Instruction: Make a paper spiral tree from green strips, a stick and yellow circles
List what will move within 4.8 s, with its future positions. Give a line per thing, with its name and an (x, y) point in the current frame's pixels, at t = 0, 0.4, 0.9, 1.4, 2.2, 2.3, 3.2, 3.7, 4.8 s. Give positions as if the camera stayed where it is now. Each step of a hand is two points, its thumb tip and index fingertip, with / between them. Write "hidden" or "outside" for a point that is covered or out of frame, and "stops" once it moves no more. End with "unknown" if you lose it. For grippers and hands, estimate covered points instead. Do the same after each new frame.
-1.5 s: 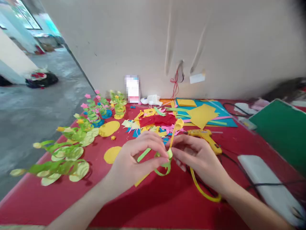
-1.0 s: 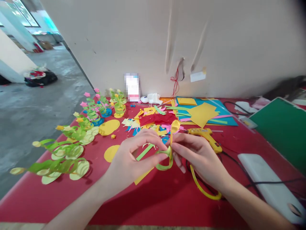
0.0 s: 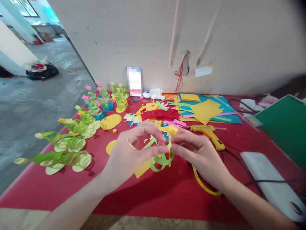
left hand: (167, 148)/(164, 143) (166, 153)/(159, 141) (164, 150)/(157, 137) (164, 143)/(157, 133) (165, 142)/(160, 128) (163, 141)/(158, 127) (162, 142)/(162, 133) (158, 140)/(160, 136) (157, 140)/(159, 139)
right hand: (171, 146)/(168, 148) (170, 149)/(167, 151) (169, 151)/(167, 154) (168, 153)/(167, 156) (166, 153)/(163, 155) stops

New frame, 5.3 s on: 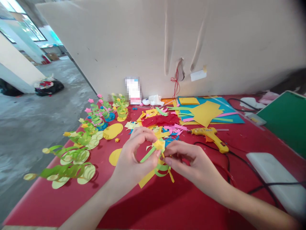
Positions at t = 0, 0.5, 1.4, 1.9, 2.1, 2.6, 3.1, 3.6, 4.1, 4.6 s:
yellow star-topped stick with green paper spiral: (163, 160) (162, 161) (163, 160) (163, 159) (163, 160) (163, 160) (165, 151) (168, 144) (171, 144) (171, 144)
left hand: (156, 148)/(157, 147) (156, 149)/(157, 147) (158, 150)/(157, 146) (158, 150)/(159, 145) (158, 149)/(158, 145) (157, 148)/(157, 147) (162, 149)/(160, 133) (165, 154)/(172, 144) (165, 156)/(175, 148) (167, 156)/(178, 148)
right hand: (164, 159)/(164, 163) (164, 160)/(165, 164) (165, 159)/(164, 163) (165, 158)/(165, 162) (166, 157)/(165, 160) (165, 158)/(165, 161) (169, 152)/(170, 154) (172, 150)/(173, 152) (173, 150)/(174, 154) (174, 151)/(176, 157)

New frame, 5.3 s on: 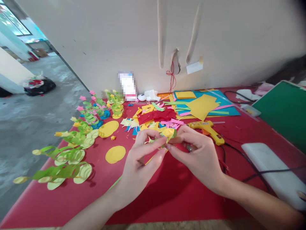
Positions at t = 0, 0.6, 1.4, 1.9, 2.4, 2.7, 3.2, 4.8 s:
yellow star-topped stick with green paper spiral: (168, 139) (166, 139) (159, 135) (158, 135) (158, 136) (157, 136) (158, 135) (150, 131)
left hand: (162, 150)/(173, 142) (153, 137)/(158, 136) (160, 143)/(158, 144) (159, 142)/(154, 142) (157, 139)/(153, 137) (157, 140)/(155, 139) (160, 142)/(157, 141) (157, 140)/(152, 136)
right hand: (169, 144)/(170, 149) (170, 141)/(168, 144) (173, 139)/(174, 130) (160, 153)/(160, 155) (159, 155)/(160, 158) (159, 156)/(160, 158) (161, 153)/(161, 155) (207, 131)/(205, 126)

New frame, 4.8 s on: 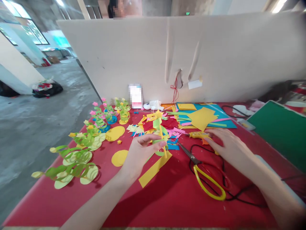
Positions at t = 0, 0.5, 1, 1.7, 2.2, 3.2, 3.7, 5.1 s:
yellow star-topped stick with green paper spiral: (160, 135) (165, 140) (165, 141) (164, 143) (165, 143) (165, 141) stops
yellow hot glue gun: (205, 137) (208, 140) (208, 136) (210, 124) (199, 125) (201, 125) (203, 126) (210, 125)
left hand: (166, 142)/(162, 139) (171, 150)/(167, 147) (172, 147)/(167, 146) (170, 148)/(164, 146) (173, 151)/(167, 147) (173, 150)/(166, 147) (172, 149)/(166, 146) (172, 152)/(167, 149)
right hand: (206, 139)/(205, 135) (212, 145)/(214, 144) unknown

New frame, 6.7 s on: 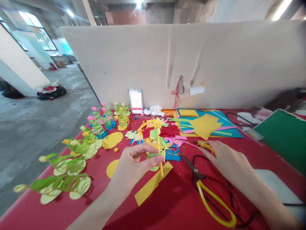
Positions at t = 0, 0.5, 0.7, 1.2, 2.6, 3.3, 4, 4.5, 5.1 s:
yellow star-topped stick with green paper spiral: (157, 146) (165, 153) (168, 156) (168, 155) (166, 156) (161, 160) (163, 158) stops
yellow hot glue gun: (207, 146) (212, 153) stops
left hand: (165, 157)/(157, 156) (171, 172)/(167, 167) (174, 174)/(168, 167) (176, 179)/(166, 176) (165, 159)/(152, 144) (165, 165)/(143, 145) (165, 165)/(156, 179) (163, 162)/(152, 183) (161, 165)/(156, 186)
right hand: (201, 149)/(203, 149) (169, 175)/(170, 176) (167, 182)/(167, 186) (169, 179)/(167, 180) (168, 180)/(168, 181) (169, 182)/(166, 183) (171, 182)/(167, 181) (171, 183)/(165, 181) (168, 182)/(166, 182)

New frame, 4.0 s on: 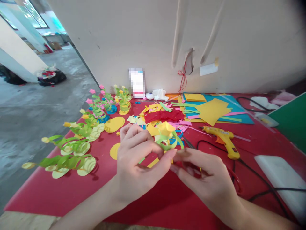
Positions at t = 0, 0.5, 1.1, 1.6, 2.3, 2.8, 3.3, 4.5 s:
yellow star-topped stick with green paper spiral: (167, 141) (167, 141) (168, 141) (172, 133) (164, 140) (164, 140) (163, 138) (175, 128)
left hand: (169, 149)/(159, 162) (167, 146)/(155, 167) (165, 149)/(159, 170) (141, 141)/(150, 154) (164, 147)/(152, 135) (163, 147)/(151, 136) (162, 144)/(153, 135) (162, 145)/(167, 150)
right hand: (175, 166)/(171, 164) (175, 166)/(169, 165) (172, 166)/(170, 166) (176, 158)/(176, 159) (175, 165)/(171, 165) (174, 167)/(171, 169) (174, 166)/(170, 168) (178, 153)/(178, 152)

